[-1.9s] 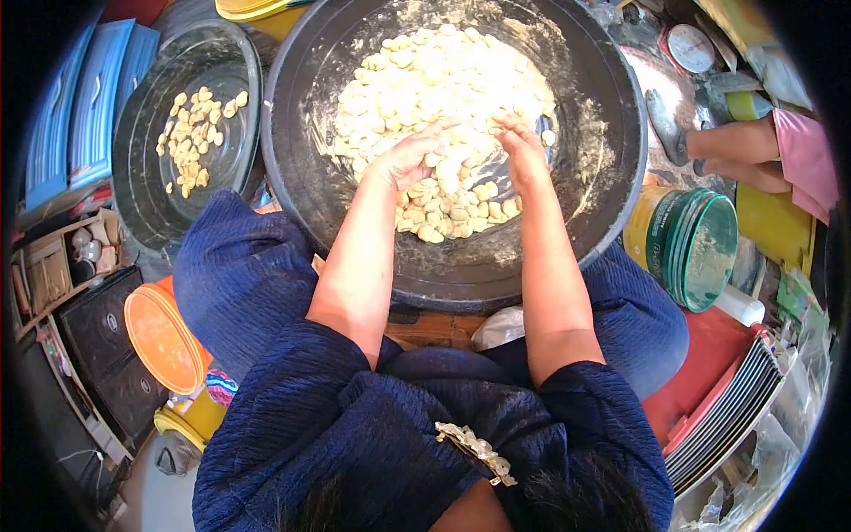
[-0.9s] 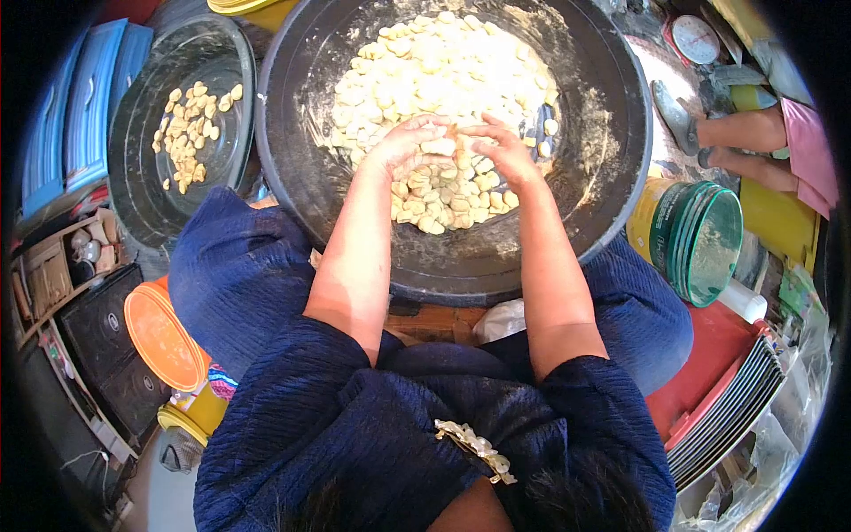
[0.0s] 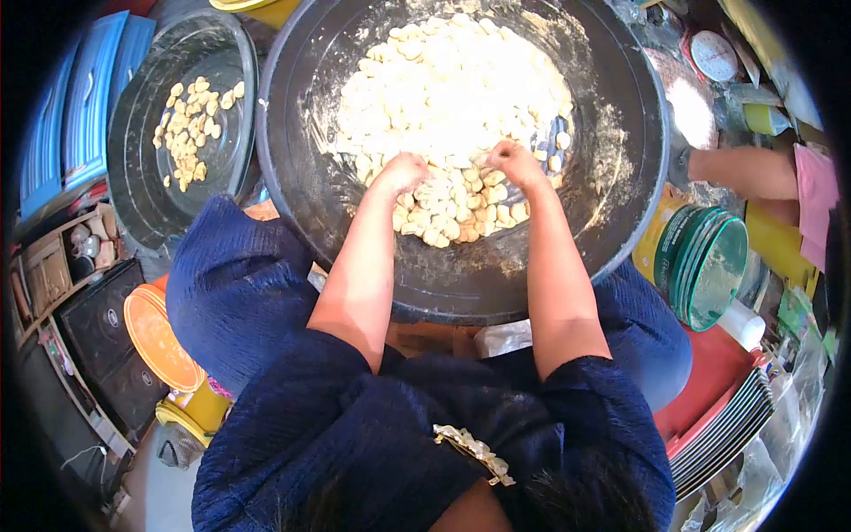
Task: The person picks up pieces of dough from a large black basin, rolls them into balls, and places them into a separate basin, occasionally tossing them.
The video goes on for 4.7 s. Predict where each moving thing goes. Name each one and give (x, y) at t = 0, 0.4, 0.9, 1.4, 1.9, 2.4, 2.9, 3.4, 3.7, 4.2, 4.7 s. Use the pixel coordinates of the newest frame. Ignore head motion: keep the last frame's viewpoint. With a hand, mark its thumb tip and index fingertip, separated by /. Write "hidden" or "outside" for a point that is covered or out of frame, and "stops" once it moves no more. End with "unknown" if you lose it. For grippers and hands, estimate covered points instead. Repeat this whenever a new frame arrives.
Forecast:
left hand: (429, 173)/(427, 175) (383, 153)/(365, 153) (412, 152)/(409, 160) (437, 161)/(446, 163) (420, 172)/(426, 170) (428, 158)/(430, 151) (373, 136)/(385, 147) (343, 144)/(349, 147) (420, 180)/(393, 162) (376, 152)/(367, 160) (401, 153)/(419, 170)
right hand: (480, 169)/(482, 155) (404, 213)/(413, 176) (432, 181)/(456, 159) (446, 176)/(446, 165) (504, 157)/(514, 138) (421, 175)/(429, 149) (407, 147)/(406, 138) (483, 151)/(510, 153) (420, 232)/(421, 193) (477, 171)/(469, 200) (448, 162)/(433, 160)

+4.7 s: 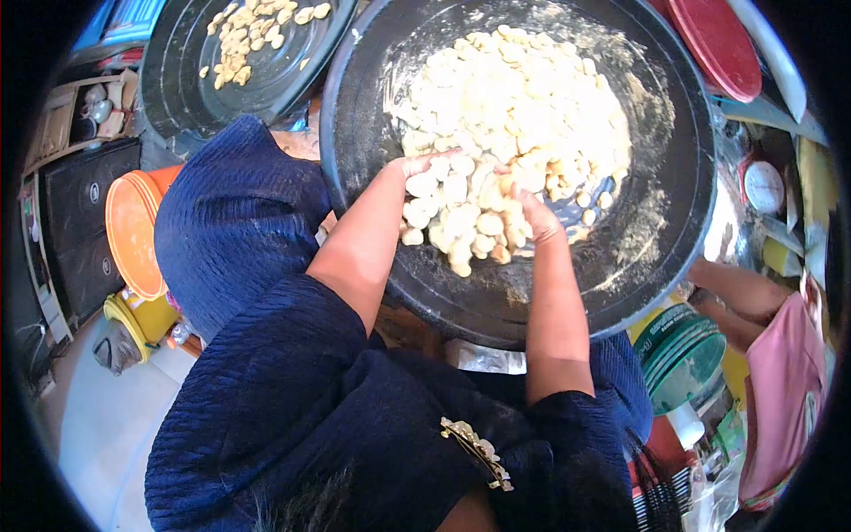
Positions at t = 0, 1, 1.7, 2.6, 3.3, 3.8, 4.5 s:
handful of small dough pieces: (459, 213) hidden (458, 233) (449, 233) (459, 250) (471, 235) (204, 28)
left hand: (466, 149)/(473, 171) (443, 162)/(442, 155) (456, 147)/(432, 142) (459, 166)/(435, 158) (463, 234)/(458, 215) (466, 233)/(482, 190) (177, 18)/(189, 17)
right hand: (512, 181)/(493, 169) (511, 210)/(520, 223) (491, 209)/(486, 211) (501, 202)/(479, 212) (481, 220)/(475, 215) (489, 204)/(470, 201) outside

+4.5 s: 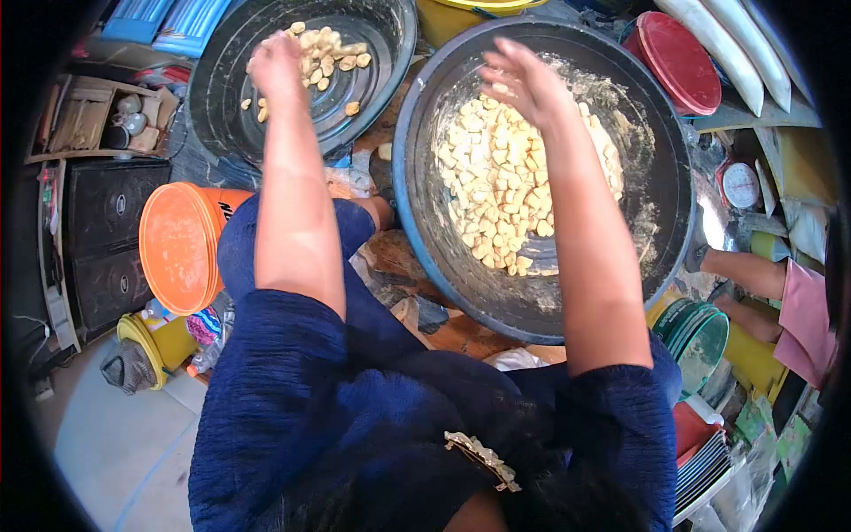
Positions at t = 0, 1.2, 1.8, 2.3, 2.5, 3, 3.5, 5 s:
left hand: (284, 33)/(292, 36) (348, 141)/(334, 142) (534, 201)/(531, 175) (549, 208)/(546, 208) (518, 220)/(518, 211) (551, 182)/(551, 174) (568, 185)/(569, 166) (557, 163)/(560, 168)
right hand: (507, 43)/(497, 43) (449, 176)/(458, 148) (540, 212)/(546, 203) (581, 209)/(578, 203) (550, 217)/(565, 200) (574, 201)/(574, 193) (609, 201)/(605, 201) (571, 191)/(584, 178)

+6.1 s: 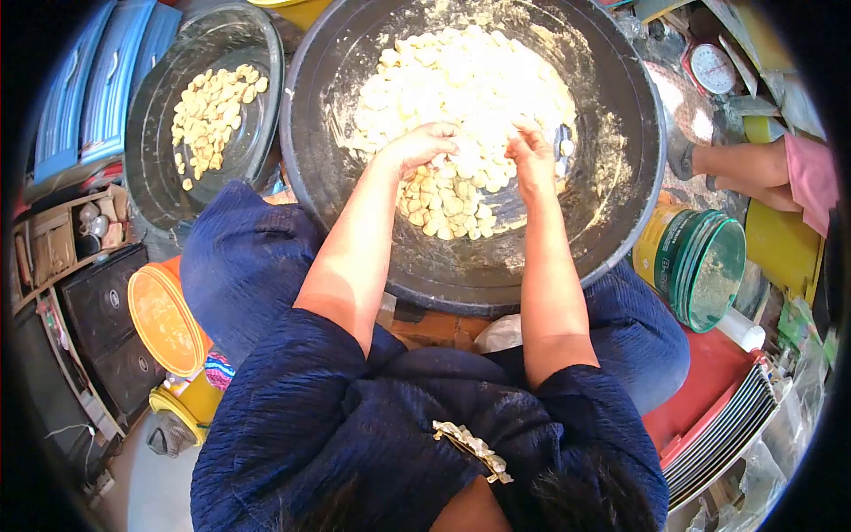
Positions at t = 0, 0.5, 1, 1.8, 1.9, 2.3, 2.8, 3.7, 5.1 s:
large pale lump of dough: hidden hidden hidden hidden hidden hidden hidden (439, 201) (454, 212)
left hand: (457, 147)/(467, 139) (451, 139)/(457, 139) (446, 167)/(442, 173) (439, 170)/(439, 174) (437, 167)/(435, 174) (428, 152)/(429, 156) (376, 150)/(373, 159) (419, 149)/(433, 166) (447, 167)/(460, 178)
right hand: (515, 132)/(519, 121) (497, 146)/(502, 128) (483, 162)/(490, 142) (502, 163)/(513, 162) (495, 158)/(507, 155) (511, 125)/(505, 129) (479, 161)/(520, 153) (441, 172)/(431, 179) (493, 175)/(488, 163)

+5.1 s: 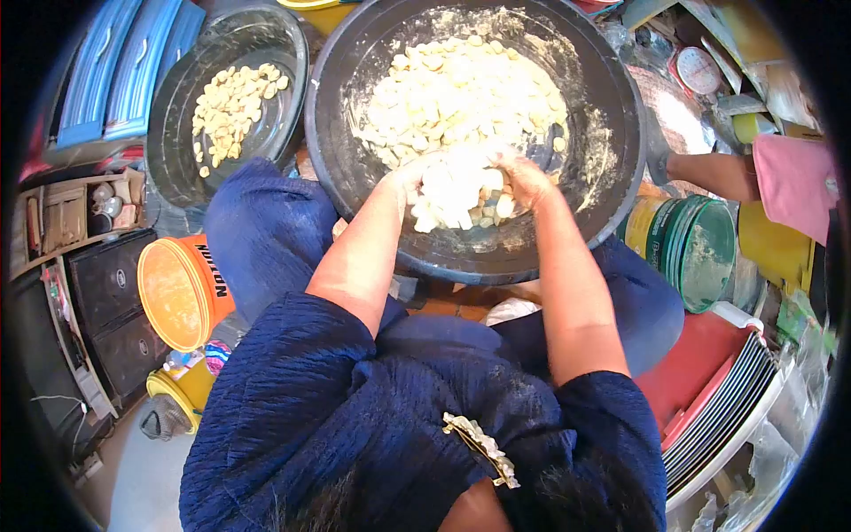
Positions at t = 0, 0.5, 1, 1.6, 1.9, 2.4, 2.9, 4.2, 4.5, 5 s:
large pale lump of dough: (456, 189) (476, 191) (474, 159) (479, 147) (479, 146) (479, 147) (487, 148) (488, 147) (485, 152) (482, 144)
left hand: (450, 150)/(461, 161) (482, 138)/(499, 125) (464, 110)/(481, 100) (487, 111)/(480, 84) (482, 112)/(477, 85) (481, 99)/(487, 86) (480, 117)/(487, 87) (485, 116)/(481, 99) (488, 126)/(484, 105) (476, 123)/(480, 100)
right hand: (490, 154)/(485, 147) (528, 146)/(518, 128) (510, 147)/(506, 115) (519, 116)/(519, 102) (598, 70)/(599, 70) (570, 87)/(566, 70) (574, 83)/(579, 76) (525, 114)/(519, 101) (510, 130)/(502, 106) (620, 68)/(614, 53)

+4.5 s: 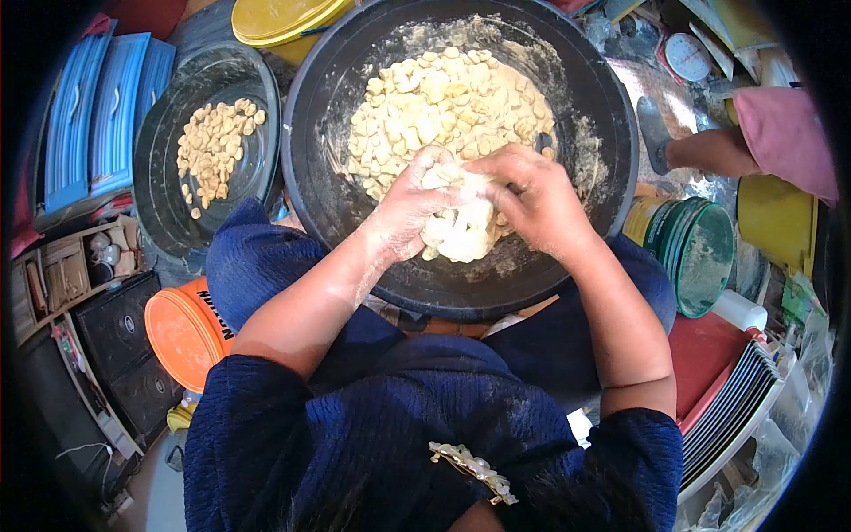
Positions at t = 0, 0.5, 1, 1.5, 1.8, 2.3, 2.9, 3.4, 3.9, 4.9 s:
large pale lump of dough: (460, 217) (456, 208) (464, 207) (454, 206) (473, 197) (462, 199) (456, 175) (460, 192) (451, 195) (443, 198)
left hand: (461, 186)/(456, 160) (448, 187)/(451, 157) (469, 204)/(472, 151) (446, 171)/(449, 143) (453, 159)/(466, 135) (456, 175)/(478, 154) (464, 162)/(470, 152) (461, 181)/(469, 164) (458, 176)/(463, 166) (431, 179)/(454, 142)
right hand: (484, 192)/(474, 165) (607, 105)/(599, 86) (506, 155)/(505, 144) (472, 213)/(465, 162) (481, 173)/(482, 134) (517, 135)/(513, 121) (493, 187)/(475, 132) (517, 142)/(502, 126) (572, 99)/(561, 97) (590, 107)/(599, 78)

